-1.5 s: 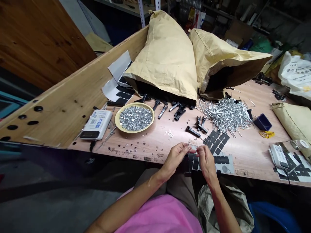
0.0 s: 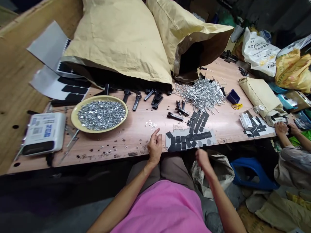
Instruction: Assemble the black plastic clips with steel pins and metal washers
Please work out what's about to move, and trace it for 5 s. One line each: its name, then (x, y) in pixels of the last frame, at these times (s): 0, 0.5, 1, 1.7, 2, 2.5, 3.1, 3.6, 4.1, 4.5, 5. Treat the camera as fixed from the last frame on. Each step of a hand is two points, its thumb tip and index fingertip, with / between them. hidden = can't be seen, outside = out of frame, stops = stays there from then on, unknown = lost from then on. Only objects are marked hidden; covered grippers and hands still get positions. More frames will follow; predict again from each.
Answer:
black plastic clip with steel pin: (201, 159) (190, 160) (184, 168) (193, 169) (212, 172) hidden hidden hidden hidden hidden hidden
black plastic clip with steel pin: (175, 117) (175, 117) (175, 117) (172, 117) (174, 120) (151, 152) (144, 148) (150, 145) (154, 144) (160, 140) (162, 138)
small metal washer: hidden hidden hidden hidden hidden hidden (158, 121) (161, 125) (165, 129) (168, 134) hidden
left hand: (159, 135)/(159, 129) (159, 134)/(158, 129) (178, 122)/(181, 119) (182, 120)/(181, 122) (189, 119)/(189, 121) (157, 134)/(158, 134) (150, 132)/(153, 128) (159, 132)/(161, 128) (163, 134)/(165, 129) (166, 139)/(169, 135) (167, 137)/(171, 134)
right hand: (193, 151)/(191, 155) (187, 154)/(187, 158) (182, 154)/(182, 158) (190, 158)/(189, 163) (213, 165)/(212, 166) (168, 126)/(165, 126) (158, 122)/(157, 121) (161, 124)/(165, 122) (166, 130)/(164, 129) (169, 134)/(167, 134) (170, 132)/(169, 135)

